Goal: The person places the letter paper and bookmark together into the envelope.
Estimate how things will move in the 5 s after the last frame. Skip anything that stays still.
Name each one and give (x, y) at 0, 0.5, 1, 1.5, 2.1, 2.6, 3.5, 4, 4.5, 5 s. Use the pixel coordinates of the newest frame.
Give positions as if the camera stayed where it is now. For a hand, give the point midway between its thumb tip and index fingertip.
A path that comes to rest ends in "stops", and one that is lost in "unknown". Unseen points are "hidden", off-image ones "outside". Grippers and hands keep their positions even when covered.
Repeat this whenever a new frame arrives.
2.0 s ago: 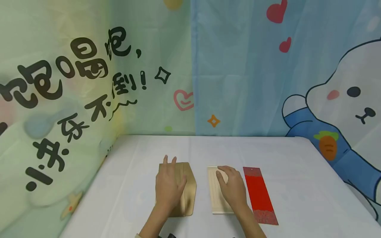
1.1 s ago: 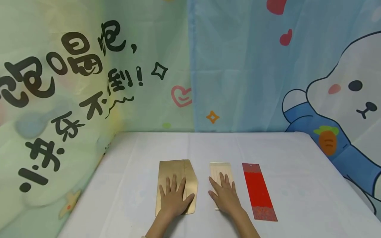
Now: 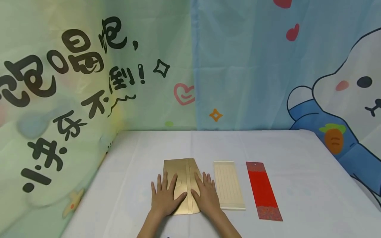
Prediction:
left hand: (189, 180) (189, 181) (189, 182) (189, 182) (190, 182) (192, 179) (193, 173) (192, 174) stops
right hand: (201, 179) (201, 181) (202, 180) (201, 179) (201, 179) (203, 179) (202, 179) (202, 179) (203, 179) (234, 170)

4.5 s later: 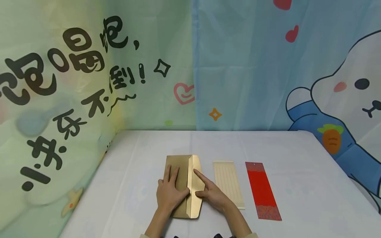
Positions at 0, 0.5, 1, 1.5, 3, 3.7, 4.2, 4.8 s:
cream lined letter paper: (228, 184) (228, 184) (228, 184) (227, 184) (224, 186) (214, 179) (205, 183) (200, 186)
right hand: (203, 179) (234, 170) (230, 175) (229, 176) (232, 176) (226, 172) (217, 179) (212, 182)

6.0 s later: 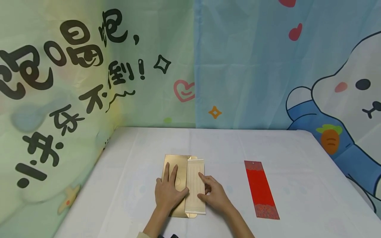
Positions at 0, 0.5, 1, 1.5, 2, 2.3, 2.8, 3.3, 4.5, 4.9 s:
right hand: (206, 181) (202, 182) (202, 181) (198, 182) (199, 182) (198, 185) (195, 186) (194, 187) (260, 175) (260, 174)

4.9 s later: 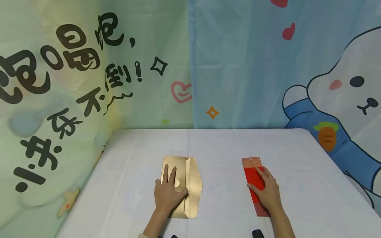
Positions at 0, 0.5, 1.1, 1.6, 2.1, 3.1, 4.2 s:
red patterned bookmark: (257, 186) (255, 187) (242, 179) (221, 178) (202, 183) (197, 185) (195, 186)
right hand: (258, 173) (258, 175) (248, 169) (230, 171) (212, 176) (207, 179) (204, 180)

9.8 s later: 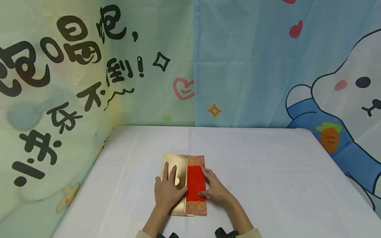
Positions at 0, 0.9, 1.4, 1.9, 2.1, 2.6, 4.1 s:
right hand: (206, 176) (205, 176) (204, 177) (203, 176) (203, 176) (203, 176) (198, 178)

